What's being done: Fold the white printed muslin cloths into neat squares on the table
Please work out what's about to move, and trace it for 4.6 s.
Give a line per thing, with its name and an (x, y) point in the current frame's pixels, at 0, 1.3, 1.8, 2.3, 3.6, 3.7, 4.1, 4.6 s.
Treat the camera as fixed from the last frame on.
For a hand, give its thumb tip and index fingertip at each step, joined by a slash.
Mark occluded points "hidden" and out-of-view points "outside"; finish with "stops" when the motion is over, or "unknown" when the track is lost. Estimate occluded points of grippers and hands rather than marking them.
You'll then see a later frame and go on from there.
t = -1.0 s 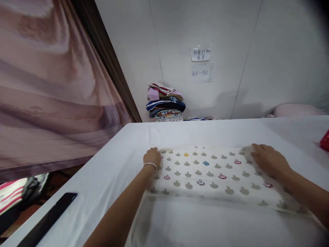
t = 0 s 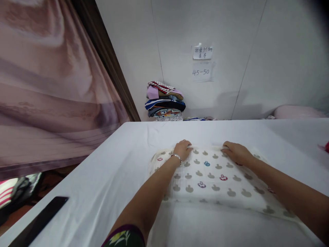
white printed muslin cloth: (216, 176) (216, 177) (225, 194) (237, 215) (237, 204) stops
left hand: (191, 149)/(192, 148) (163, 168)/(157, 160) (163, 194)/(154, 186) (170, 210)/(158, 189) (171, 172)/(169, 170) (171, 170)/(169, 170) (166, 168)/(166, 169) (164, 171)/(165, 169)
right hand: (223, 150)/(224, 150) (278, 177)/(274, 169) unknown

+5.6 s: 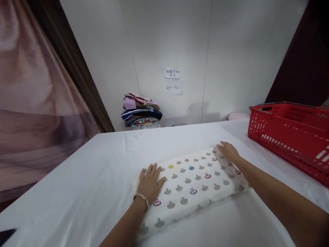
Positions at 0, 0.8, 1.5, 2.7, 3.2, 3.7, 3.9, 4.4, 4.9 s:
white printed muslin cloth: (197, 182) (198, 183) (198, 181) (203, 182) (209, 188) (212, 184) (212, 180) stops
left hand: (163, 178)/(161, 168) (164, 178)/(160, 167) (165, 178)/(161, 168) (163, 236)/(163, 210) outside/(179, 228) (150, 193)/(147, 186) (156, 185)/(151, 180) (156, 182)/(155, 180) (155, 183)/(155, 181)
right hand: (218, 145)/(220, 143) (221, 146)/(223, 148) (213, 156)/(213, 150) (236, 196)/(226, 178) unknown

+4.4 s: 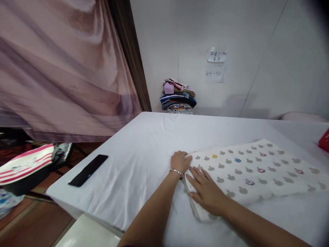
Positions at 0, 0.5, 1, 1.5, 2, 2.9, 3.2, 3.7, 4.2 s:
right hand: (190, 195)/(185, 176) (204, 160)/(202, 152) (218, 150)/(215, 149) (217, 148)/(217, 148) (216, 148)/(218, 147) (221, 143)/(220, 144) (232, 145)/(230, 147) (233, 144)/(230, 146) (240, 143)/(236, 144)

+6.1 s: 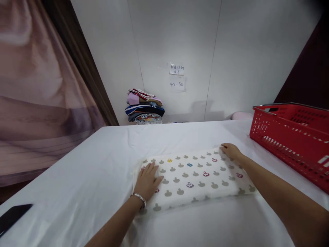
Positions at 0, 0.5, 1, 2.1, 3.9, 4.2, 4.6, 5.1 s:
white printed muslin cloth: (194, 177) (194, 179) (195, 179) (198, 178) (181, 177) (180, 178) (179, 179) (173, 179)
left hand: (161, 176)/(159, 166) (160, 179)/(158, 169) (160, 179)/(158, 169) (154, 165)/(149, 158) unknown
right hand: (221, 147)/(220, 147) (224, 150)/(226, 152) (221, 146)/(223, 151) (218, 150)/(218, 144) (227, 190)/(231, 175) (225, 168)/(231, 158) (223, 164)/(228, 156) (227, 159)/(227, 154)

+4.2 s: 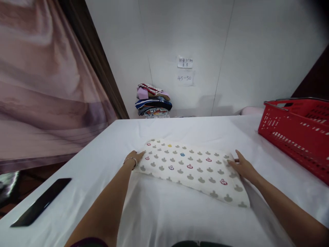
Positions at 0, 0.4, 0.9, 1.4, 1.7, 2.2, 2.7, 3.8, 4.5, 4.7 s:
white printed muslin cloth: (187, 167) (185, 167) (180, 167) (178, 164) stops
left hand: (143, 152)/(137, 154) (177, 145)/(176, 142) (224, 151)/(226, 149) (227, 147)/(228, 148) (228, 149)/(231, 149) (223, 160)/(229, 162) (222, 149)/(223, 149) (228, 149)/(230, 142) (227, 148)/(229, 149) (227, 148)/(229, 148)
right hand: (228, 159)/(236, 150) (228, 155)/(233, 148) (231, 151)/(232, 147) (231, 152)/(232, 146) stops

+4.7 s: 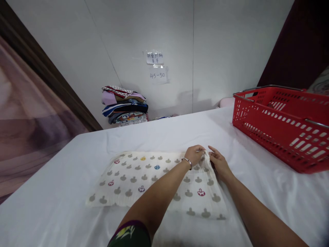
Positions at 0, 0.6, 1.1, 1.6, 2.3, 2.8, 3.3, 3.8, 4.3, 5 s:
white printed muslin cloth: (156, 178) (159, 181) (172, 181) (168, 181) (164, 178) (164, 178) (159, 183) (156, 186) stops
left hand: (204, 152)/(206, 151) (206, 153)/(207, 152) (175, 159)/(175, 152) (114, 169)/(108, 173) (112, 163)/(106, 162) (122, 175)/(120, 168) (100, 209)/(107, 187) (91, 200)/(104, 185) (121, 186)/(121, 174) (101, 189)/(90, 185)

